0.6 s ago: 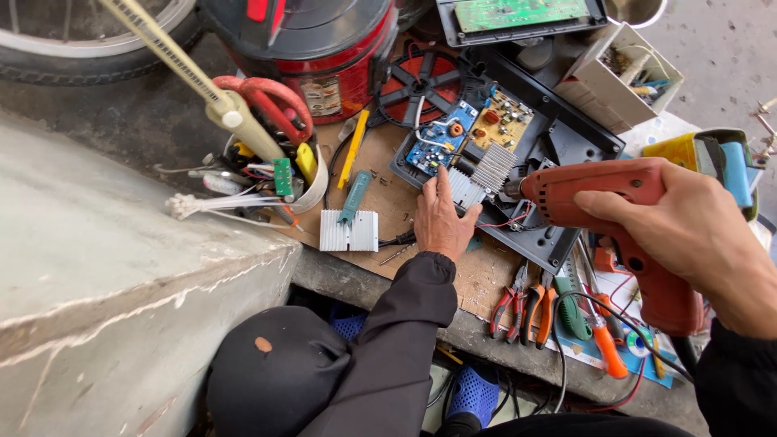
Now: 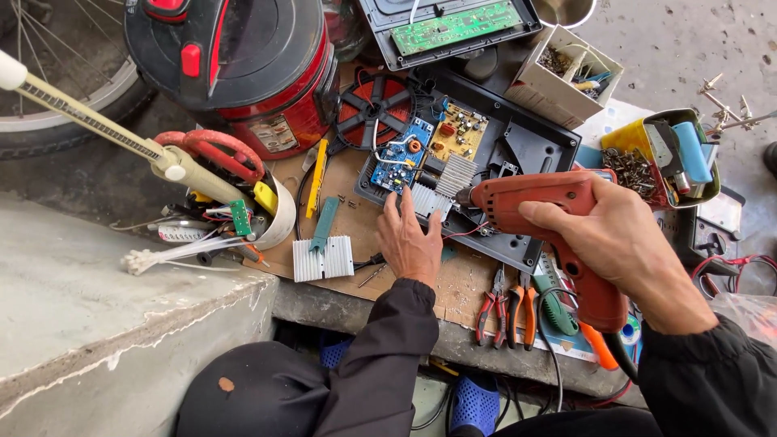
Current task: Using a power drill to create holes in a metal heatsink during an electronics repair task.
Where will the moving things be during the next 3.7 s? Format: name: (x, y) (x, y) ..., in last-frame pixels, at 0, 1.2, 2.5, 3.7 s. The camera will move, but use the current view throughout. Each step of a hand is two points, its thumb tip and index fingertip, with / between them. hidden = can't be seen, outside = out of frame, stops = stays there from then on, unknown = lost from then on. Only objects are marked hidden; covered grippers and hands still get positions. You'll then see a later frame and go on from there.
red power drill: (552, 209) (523, 190) (548, 196) (698, 415)
left hand: (436, 212)/(403, 187) (442, 197)/(455, 170) (444, 201)/(456, 166) (470, 205)/(470, 202)
right hand: (526, 206)/(536, 202) (494, 209)/(518, 183) (529, 202)/(553, 179) outside/(705, 411)

